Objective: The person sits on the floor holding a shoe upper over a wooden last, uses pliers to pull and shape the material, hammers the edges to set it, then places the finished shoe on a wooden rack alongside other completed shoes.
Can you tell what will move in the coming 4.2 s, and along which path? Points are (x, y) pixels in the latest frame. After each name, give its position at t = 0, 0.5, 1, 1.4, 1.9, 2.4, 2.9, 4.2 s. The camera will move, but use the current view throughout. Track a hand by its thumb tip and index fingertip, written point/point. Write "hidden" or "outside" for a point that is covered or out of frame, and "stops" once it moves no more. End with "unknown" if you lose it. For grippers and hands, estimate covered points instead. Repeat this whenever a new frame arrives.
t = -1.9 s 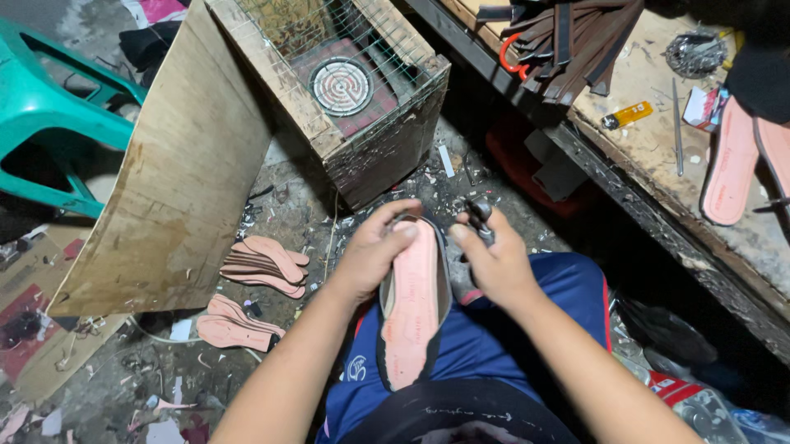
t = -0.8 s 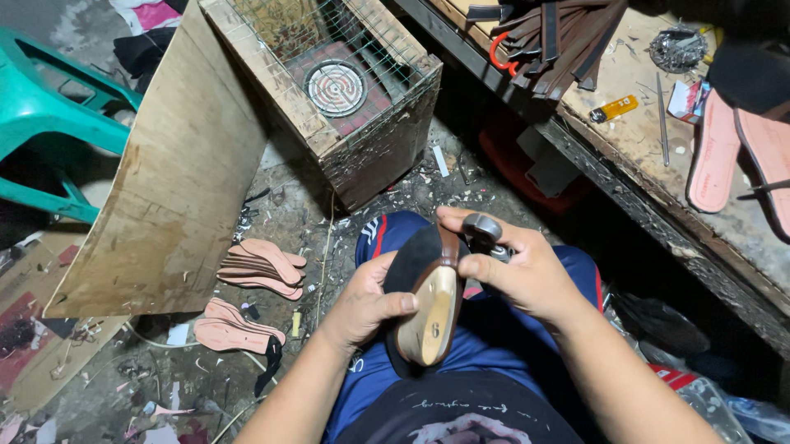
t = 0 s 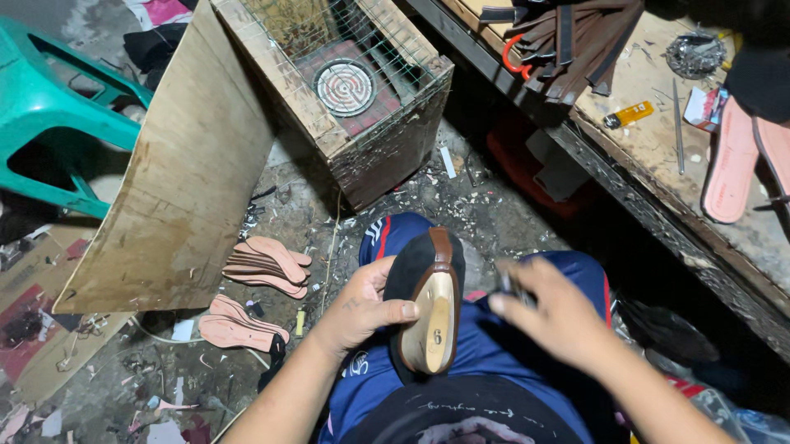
black shoe upper on wooden last: (427, 300) (479, 356) (474, 361) (450, 304) (434, 275) (421, 279) (398, 257) (440, 263)
gray-handled lasting pliers: (515, 291) hidden hidden hidden hidden hidden hidden (559, 403)
left hand: (415, 312)/(432, 268) (457, 375)/(485, 333) (473, 374)/(494, 342) (439, 316)/(453, 279) (450, 303)/(418, 259) (439, 301)/(407, 257) (417, 285)/(381, 247) (408, 279)/(409, 289)
right hand: (500, 307)/(501, 268) (554, 388)/(544, 337) (482, 379)/(519, 343) (513, 284)/(504, 265) (469, 310)/(475, 261) (454, 314)/(455, 273) (414, 281)/(437, 253) (486, 326)/(468, 235)

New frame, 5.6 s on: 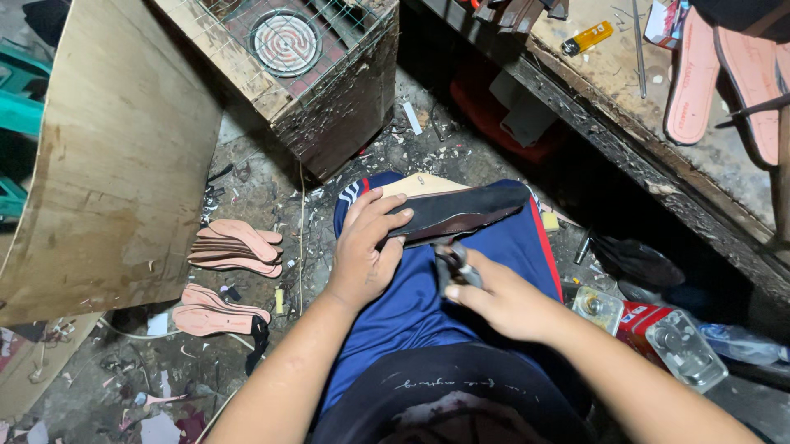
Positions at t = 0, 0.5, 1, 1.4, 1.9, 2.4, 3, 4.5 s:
black shoe upper on wooden last: (447, 207) (444, 211) (450, 201) (454, 201) (459, 202) (468, 202) (472, 200) (480, 204)
gray-handled lasting pliers: (454, 269) (438, 265) (435, 250) (471, 233) (467, 239) (495, 228) (486, 231) (507, 243)
left hand: (398, 240)/(407, 217) (396, 249)/(407, 222) (415, 231)/(416, 193) (429, 229)/(428, 187) (426, 230)/(423, 190) (450, 223)/(453, 181) (450, 214)/(451, 179) (486, 203)/(467, 187)
right hand: (450, 292)/(445, 257) (441, 290)/(445, 270) (440, 272)/(448, 258) (494, 256)/(491, 229) (475, 263)/(487, 251) (502, 251)/(514, 233) (489, 261)/(506, 243) (492, 264)/(503, 226)

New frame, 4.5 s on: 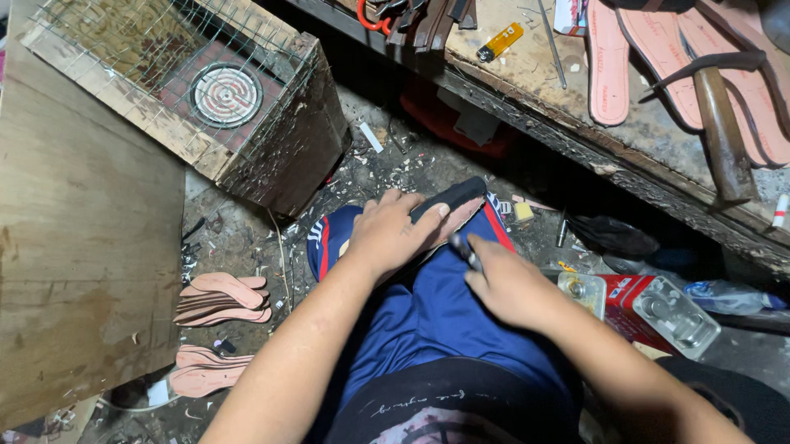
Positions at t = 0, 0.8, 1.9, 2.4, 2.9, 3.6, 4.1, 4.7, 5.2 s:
black shoe upper on wooden last: (438, 217) (413, 230) (416, 226) (416, 228) (442, 240) (392, 245) (414, 234) (414, 248) (408, 249)
gray-handled lasting pliers: (468, 253) (506, 336) (506, 336) (506, 336) (506, 336) (487, 326) (494, 297) (484, 252) (480, 258)
wooden-handled cobbler's hammer: (720, 121) (717, 114) (447, 232) (452, 226) (596, 134) (688, 119) stops
left hand: (441, 216)/(423, 202) (389, 260)/(388, 211) (381, 248)/(376, 214) (382, 251)/(375, 218) (421, 275)/(422, 228) (355, 275)/(331, 244) (392, 230)/(385, 226) (436, 254)/(439, 215) (439, 260)/(442, 221)
right hand: (461, 274)/(465, 233) (695, 137)/(739, 121) (453, 262)/(467, 241) (464, 267)/(479, 244) (592, 181)/(619, 161) (478, 347)/(481, 290) (496, 306)/(490, 290) (489, 275)/(489, 243) (484, 282)/(491, 256)

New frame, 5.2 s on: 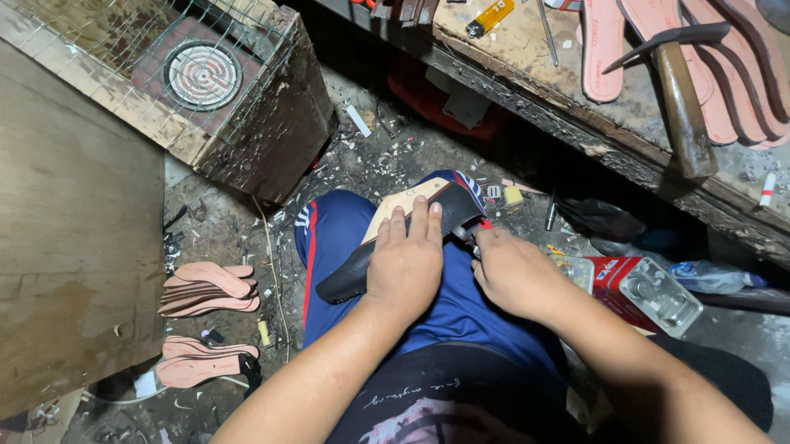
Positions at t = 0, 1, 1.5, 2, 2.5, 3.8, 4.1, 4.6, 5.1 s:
black shoe upper on wooden last: (397, 234) (430, 213) (433, 208) (378, 208) (371, 211) (388, 219) stops
gray-handled lasting pliers: (470, 242) (456, 233) (465, 247) (446, 264) (395, 265) (398, 270) (392, 272) (404, 261) (391, 255)
left hand: (429, 245)/(432, 204) (439, 216)/(430, 187) (442, 220)/(421, 195) (354, 258)/(331, 211) (358, 272)/(348, 219) (373, 276)/(366, 223) (368, 274)/(362, 222) (365, 252)/(370, 214) (354, 238)/(365, 215)
right hand: (475, 266)/(481, 239) (473, 257)/(480, 242) (477, 269)/(480, 250) (437, 289)/(425, 260) (398, 288)/(399, 280) (405, 283)/(412, 265) (407, 287)/(406, 264) (425, 278)/(425, 258) (396, 270)/(403, 257)

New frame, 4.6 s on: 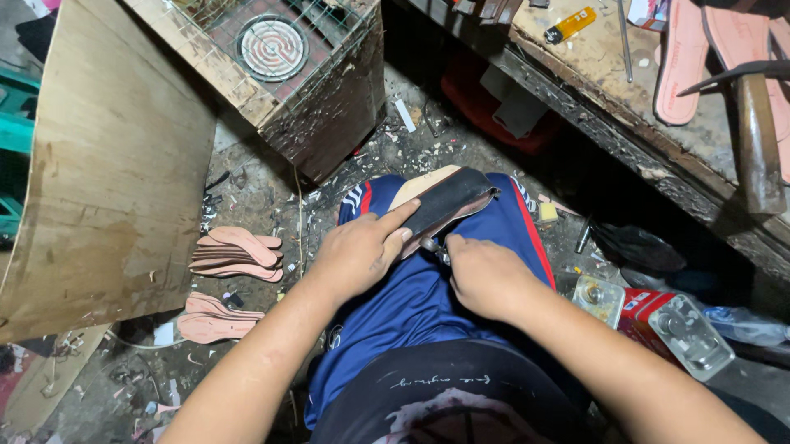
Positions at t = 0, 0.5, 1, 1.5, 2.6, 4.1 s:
gray-handled lasting pliers: (441, 252) (428, 243) (445, 246) (440, 246) (460, 236) (505, 317)
left hand: (405, 236)/(414, 201) (395, 221)/(408, 202) (409, 231)/(423, 200) (414, 234)/(426, 203) (429, 229)/(433, 190) (388, 253)/(375, 207)
right hand: (456, 273)/(459, 253) (428, 260)/(438, 249) (462, 263)/(460, 241) (455, 272)/(460, 260) (480, 258)/(482, 247) (709, 162)/(766, 143)

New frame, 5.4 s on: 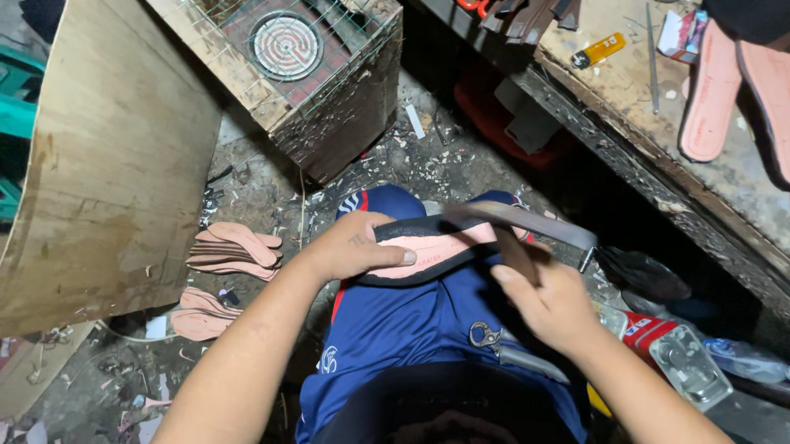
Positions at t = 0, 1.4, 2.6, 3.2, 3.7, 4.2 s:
black shoe upper on wooden last: (430, 247) (437, 210) (443, 218) (434, 218) (396, 213) (422, 228)
wooden-handled cobbler's hammer: (513, 247) (453, 254) (477, 247) (511, 217) (715, 154) (755, 158)
left hand: (408, 261)/(409, 250) (398, 247)/(396, 201) (400, 269)/(393, 222) (397, 268)/(394, 221) (372, 253)/(366, 223) (394, 275)/(402, 248)
right hand: (498, 275)/(509, 256) (464, 281)/(467, 249) (479, 286)/(479, 236) (507, 261)/(517, 217) (704, 196)/(728, 159) (658, 187)/(683, 167)

